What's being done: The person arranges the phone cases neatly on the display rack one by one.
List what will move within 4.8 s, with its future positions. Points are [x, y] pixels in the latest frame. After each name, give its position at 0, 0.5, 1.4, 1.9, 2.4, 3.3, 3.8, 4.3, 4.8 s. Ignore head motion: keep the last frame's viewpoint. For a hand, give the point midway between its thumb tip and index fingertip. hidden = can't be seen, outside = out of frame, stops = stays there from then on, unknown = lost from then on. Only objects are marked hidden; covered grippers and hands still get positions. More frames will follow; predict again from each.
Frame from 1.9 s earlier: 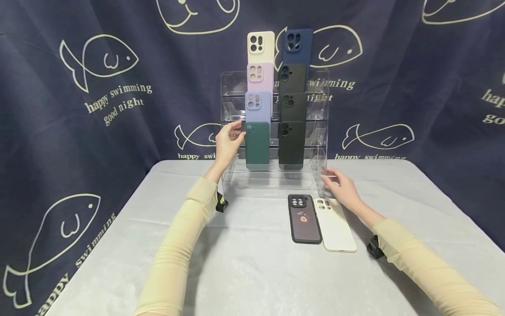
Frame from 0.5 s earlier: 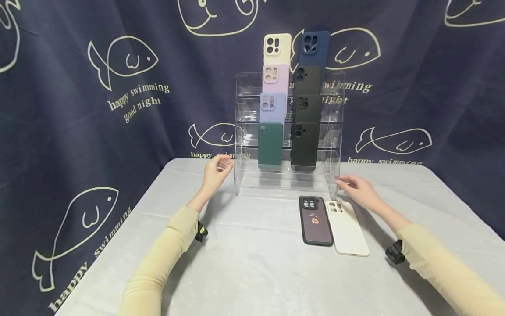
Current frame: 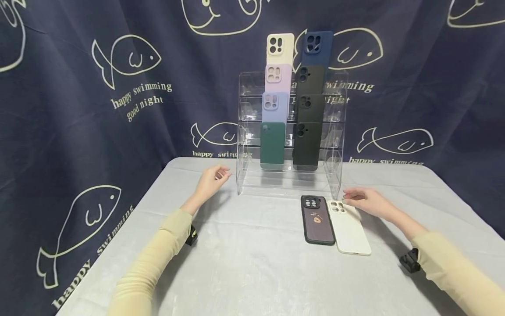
white phone case: [349, 226] [349, 226] [353, 226] [355, 213] [344, 194] [306, 167] [288, 160] [276, 161] [273, 167]
right hand: [350, 197] [353, 207] [364, 205] [367, 186] [360, 169] [325, 143] [306, 139] [292, 142] [287, 147]

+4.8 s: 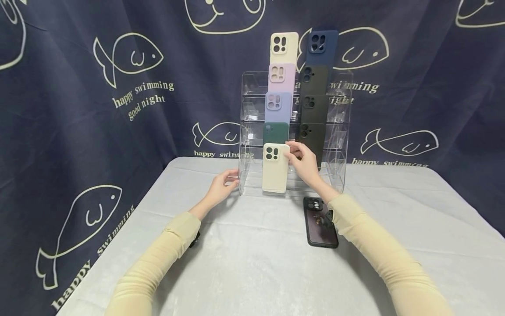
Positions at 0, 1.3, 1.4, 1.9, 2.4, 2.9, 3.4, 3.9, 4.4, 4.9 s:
dark purple phone case with cartoon print: [320, 222] [320, 222] [320, 222] [320, 222] [320, 222] [322, 232] [323, 235] [324, 238] [323, 237] [326, 226]
right hand: [290, 147] [305, 178] [306, 181] [316, 195] [319, 205] [324, 208] [326, 213] [327, 218] [328, 214] [333, 200]

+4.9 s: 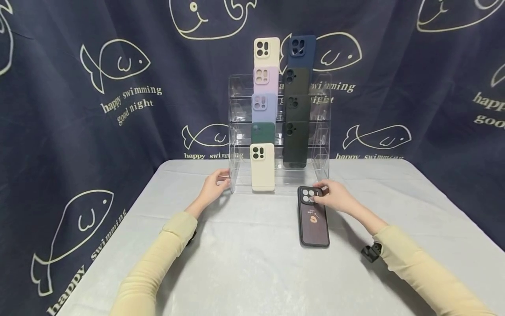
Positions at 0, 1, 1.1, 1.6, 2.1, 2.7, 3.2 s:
dark purple phone case with cartoon print: [313, 217] [305, 173] [304, 170] [301, 160] [298, 162] [295, 167] [295, 167]
right hand: [319, 193] [317, 153] [316, 150] [313, 142] [308, 144] [305, 148] [308, 150]

